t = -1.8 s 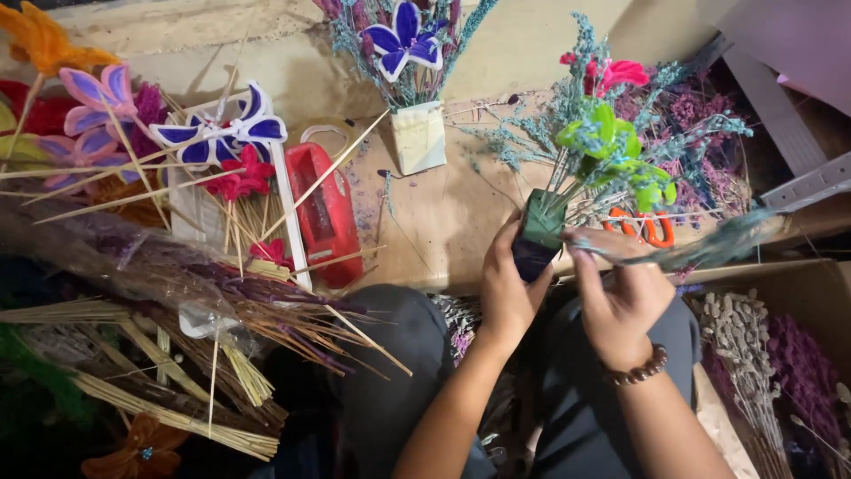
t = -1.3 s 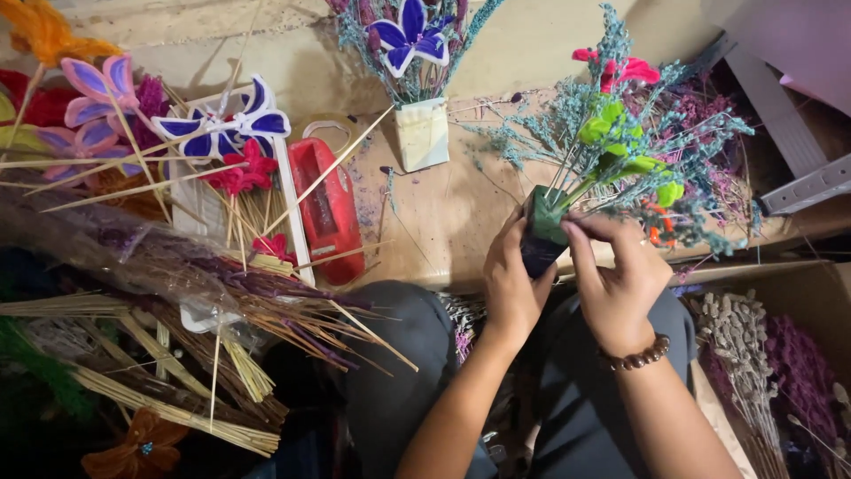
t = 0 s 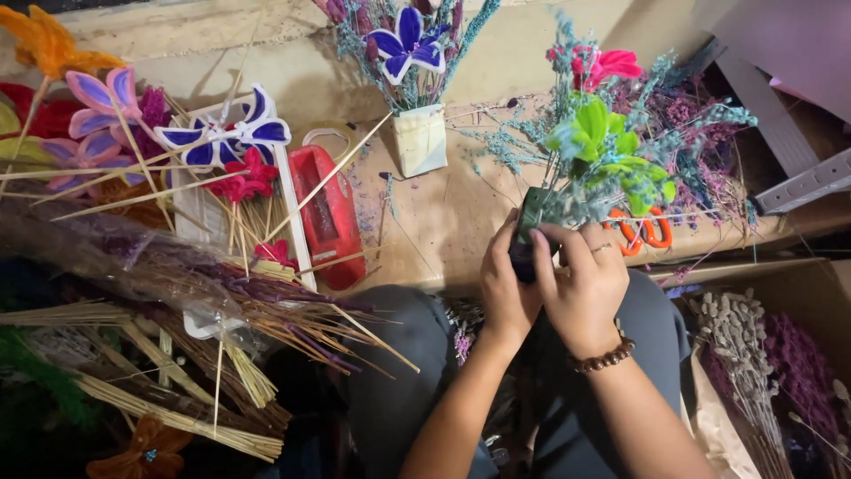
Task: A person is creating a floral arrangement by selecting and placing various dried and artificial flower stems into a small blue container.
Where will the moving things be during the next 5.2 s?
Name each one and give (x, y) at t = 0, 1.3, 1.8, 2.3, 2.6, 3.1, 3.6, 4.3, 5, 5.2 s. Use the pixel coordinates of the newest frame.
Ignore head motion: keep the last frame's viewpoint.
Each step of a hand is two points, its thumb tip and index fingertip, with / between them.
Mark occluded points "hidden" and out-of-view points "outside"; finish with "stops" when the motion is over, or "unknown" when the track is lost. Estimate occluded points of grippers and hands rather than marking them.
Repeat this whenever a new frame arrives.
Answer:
small blue container with flower arrangement: (527, 249) (524, 252) (511, 242) (513, 279) (514, 284) (520, 283) (524, 282) (448, 264) (452, 264) (476, 257)
teal dried sprig: (588, 202) (590, 172) hidden hidden hidden hidden hidden hidden hidden hidden
teal dried sprig: hidden hidden hidden hidden hidden hidden hidden hidden (590, 187) (676, 129)
left hand: (548, 251)/(514, 222) (547, 255)/(510, 221) (534, 254)/(492, 221) (457, 230)/(459, 216) (468, 230)/(466, 221) (490, 232)/(484, 231) (491, 242)/(486, 237) (477, 263)/(433, 230) (464, 261)/(432, 243) (475, 257)/(437, 222)
right hand: (537, 229)/(544, 230) (537, 223)/(541, 225) (554, 254)/(578, 241) (518, 291)/(527, 247) (519, 295)/(527, 247) (526, 291)/(535, 243) (531, 283)/(541, 233) (543, 255)/(525, 245) (600, 221)/(599, 219) (629, 219)/(630, 210)

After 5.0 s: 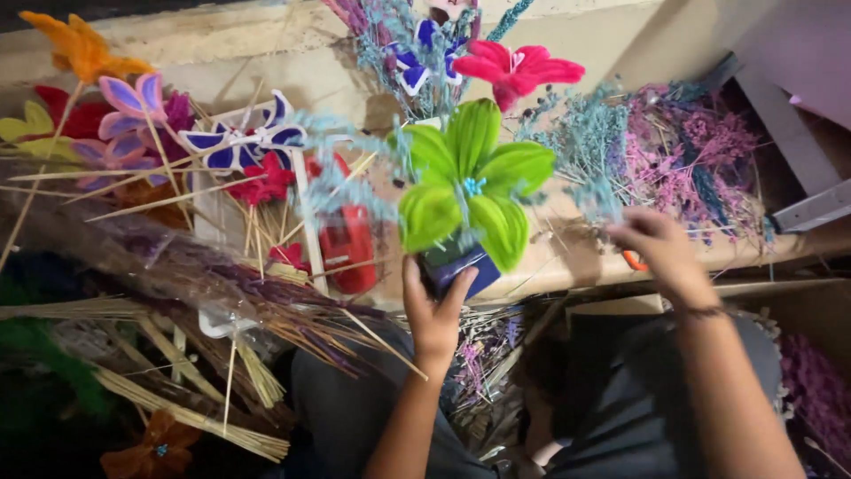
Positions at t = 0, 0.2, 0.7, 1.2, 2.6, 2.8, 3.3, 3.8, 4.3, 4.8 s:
small blue container with flower arrangement: (459, 270) (483, 264) (526, 269) (521, 273) (449, 266) (450, 259) (470, 259) (477, 261) (470, 263) (498, 277)
teal dried sprig: (598, 197) (684, 143) (720, 141) (705, 111) hidden hidden hidden hidden hidden hidden
pile of teal dried sprigs: (593, 140) (593, 140) (593, 140) (593, 140) (593, 140) (593, 140) (593, 140) (601, 134) (651, 129) (651, 129)
pile of pink dried sprigs: (687, 153) (687, 153) (687, 153) (687, 153) (687, 153) (687, 153) (687, 153) (692, 158) (732, 162) (732, 162)
orange-handled scissors: (634, 255) (634, 255) (634, 255) (634, 255) (634, 255) (634, 255) (634, 255) (665, 235) (686, 243) (686, 243)
left hand: (471, 268)/(440, 249) (482, 264)/(445, 229) (523, 269)/(491, 224) (522, 271)/(488, 224) (465, 264)/(415, 230) (458, 260)/(408, 232) (477, 261)/(426, 229) (483, 262)/(437, 228) (467, 250)/(429, 228) (492, 259)/(467, 246)
right hand: (607, 232)/(607, 229) (636, 230)/(638, 221) (621, 193)/(640, 192) (598, 187)/(594, 168) (497, 274)/(486, 234) (519, 275)/(490, 247) (574, 263)/(552, 222) (574, 205)/(558, 187) (726, 154)/(707, 145) (696, 280)/(706, 277)

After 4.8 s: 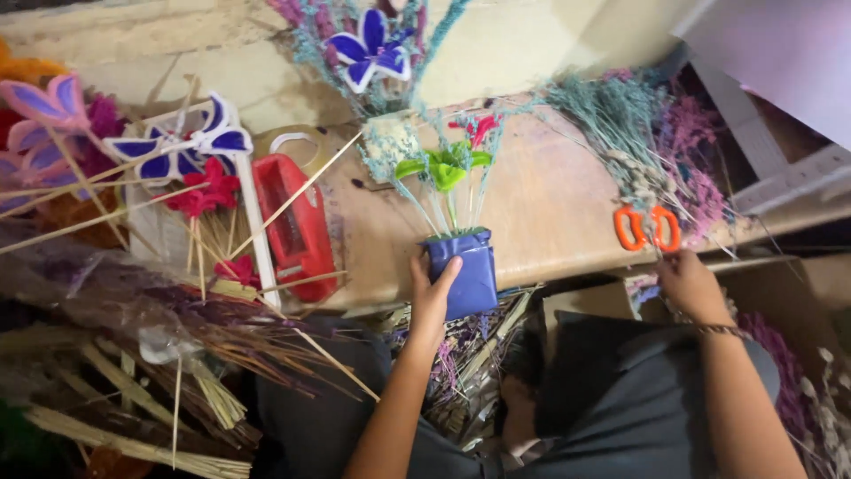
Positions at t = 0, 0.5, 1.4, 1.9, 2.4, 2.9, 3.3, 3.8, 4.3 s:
small blue container with flower arrangement: (463, 275) (454, 287) (500, 378) (516, 406) (524, 416) (533, 414) (521, 394) (462, 370) (466, 369)
beige dried seed-head sprig: (648, 197) (630, 198) (761, 218) (647, 152) (630, 141) (635, 168) (566, 195) hidden hidden
beige dried seed-head sprig: hidden hidden hidden hidden hidden hidden hidden (654, 182) (715, 117)
left hand: (455, 258)/(431, 245) (446, 273)/(416, 256) (484, 370)/(455, 317) (509, 382)/(483, 324) (519, 389)/(492, 326) (532, 387)/(499, 323) (511, 370)/(488, 319) (451, 350)/(442, 330) (454, 347)/(448, 329)
right hand: (658, 265)/(667, 261) (637, 270)/(628, 266) (623, 288)/(642, 286) (590, 271)/(588, 259) (596, 268)/(592, 259) (609, 288)/(605, 280) (608, 280)/(605, 273) (680, 212)/(690, 210) (708, 183)/(707, 180)

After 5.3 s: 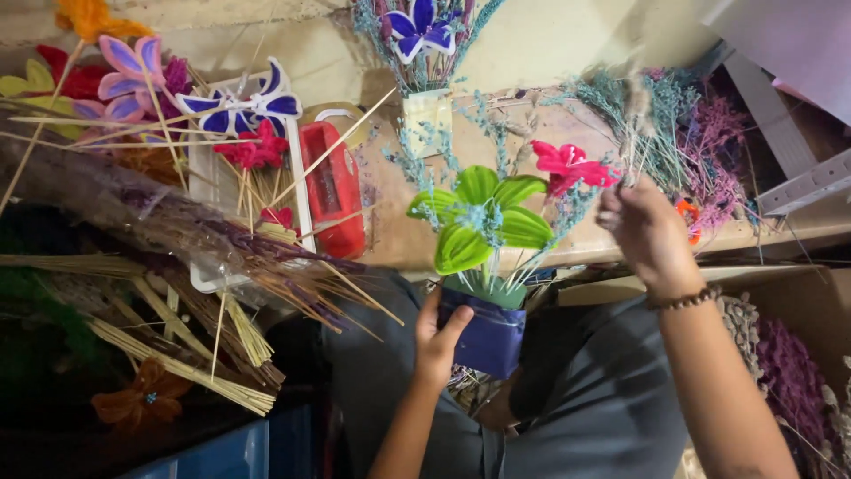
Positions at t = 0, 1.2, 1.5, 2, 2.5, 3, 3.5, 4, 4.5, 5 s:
small blue container with flower arrangement: (483, 334) (507, 354) (512, 360) (521, 364) (523, 359) (475, 328) (460, 293) (454, 288) (453, 279) (454, 276)
beige dried seed-head sprig: (636, 113) (693, 100) (648, 99) (732, 95) (686, 117) hidden hidden hidden hidden hidden
dense bundle of beige seed-head stems: (742, 339) (742, 339) (742, 339) (742, 339) (742, 339) (742, 339) (742, 339) (720, 381) (691, 380) (691, 380)
left hand: (468, 308)/(455, 283) (500, 324)/(483, 285) (507, 329)/(485, 276) (510, 336)/(480, 280) (514, 334)/(483, 278) (469, 310)/(437, 284) (444, 274)/(433, 257) (442, 268)/(423, 255) (436, 258)/(420, 249) (444, 253)/(422, 248)
right hand: (619, 195)/(634, 197) (603, 218)/(601, 211) (591, 223)/(587, 216) (597, 259)/(591, 254) (582, 263)/(574, 259) (578, 309)/(573, 284) (741, 443)/(781, 468) (725, 458)/(751, 470) outside (722, 476)/(742, 477)

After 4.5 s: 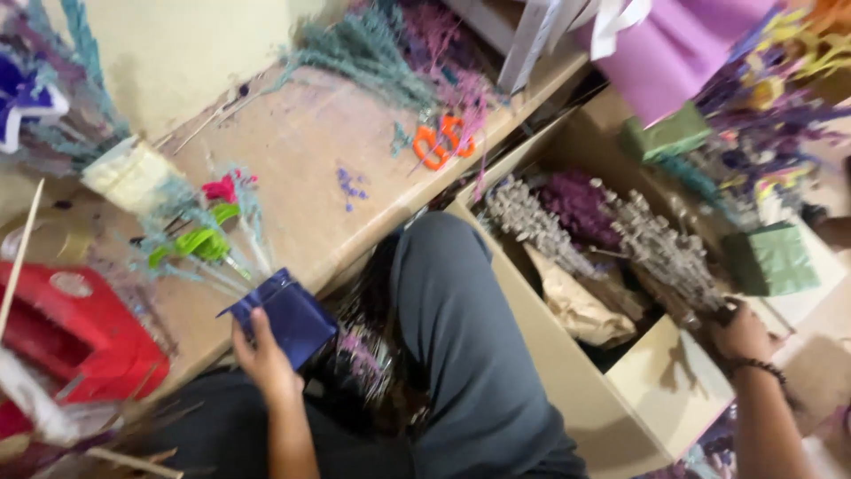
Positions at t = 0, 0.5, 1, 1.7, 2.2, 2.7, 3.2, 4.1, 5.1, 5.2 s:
dense bundle of beige seed-head stems: (552, 246) (552, 246) (562, 244) (676, 220) (374, 213) (288, 230) (236, 259) (224, 292) (282, 259) (282, 258)
long bundle of beige seed-head stems: (685, 279) (598, 289) stops
beige dried seed-head sprig: hidden hidden hidden hidden hidden hidden (213, 181) (322, 122) (272, 123) (253, 143)
left hand: (255, 313)/(239, 311) (261, 302)/(240, 309) (261, 313)/(247, 324) (279, 349)/(243, 357) (423, 296)/(421, 274) (315, 310)/(308, 280) (249, 340)/(253, 309) (260, 336)/(258, 331) (342, 332)/(275, 306) (340, 327)/(276, 304)
right hand: (699, 314)/(733, 310) (603, 303)/(615, 293) (602, 298)/(624, 284) (625, 280)/(645, 282) (461, 312)/(441, 284) (319, 307)/(318, 272) (314, 278)/(326, 273) (352, 272)/(348, 256) (340, 284)/(336, 251) (336, 287)/(326, 252)

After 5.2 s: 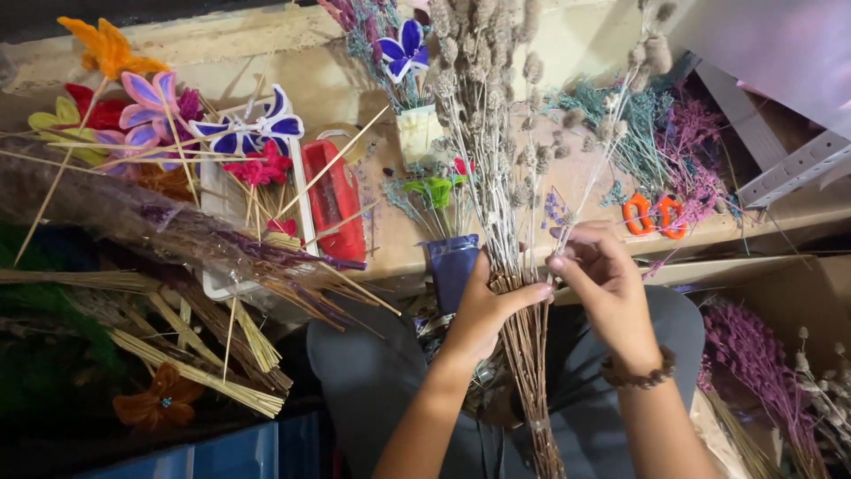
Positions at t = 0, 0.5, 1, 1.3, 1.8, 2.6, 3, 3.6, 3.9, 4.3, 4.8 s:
dense bundle of beige seed-head stems: (503, 226) (494, 223) (495, 223) (479, 223) (467, 229) (479, 231) (478, 234) (475, 235) (478, 239) (485, 234) (503, 238)
beige dried seed-head sprig: (616, 126) (637, 379) (671, 188) (501, 400) (521, 174) (509, 176) (509, 176) (509, 176) (509, 176) (509, 176) hidden
beige dried seed-head sprig: hidden hidden hidden hidden hidden (542, 136) (466, 377) (603, 359) (605, 138) (529, 161) hidden
left hand: (557, 285)/(486, 253) (539, 280)/(490, 252) (537, 280)/(471, 252) (518, 267)/(491, 240) (495, 273)/(465, 258) (529, 284)/(466, 257) (499, 261)/(491, 273) (506, 282)/(465, 254) (502, 281)/(476, 258) (527, 271)/(476, 247) (537, 292)/(487, 250)
right hand: (557, 260)/(565, 231) (551, 301)/(550, 282) (550, 264)/(557, 263) (522, 319)/(515, 307) (545, 215)/(555, 206) (523, 267)/(529, 262) (518, 289)/(513, 280) (518, 286)/(527, 287) (550, 209)/(566, 218) (546, 233)/(543, 233) (515, 244)/(522, 245)

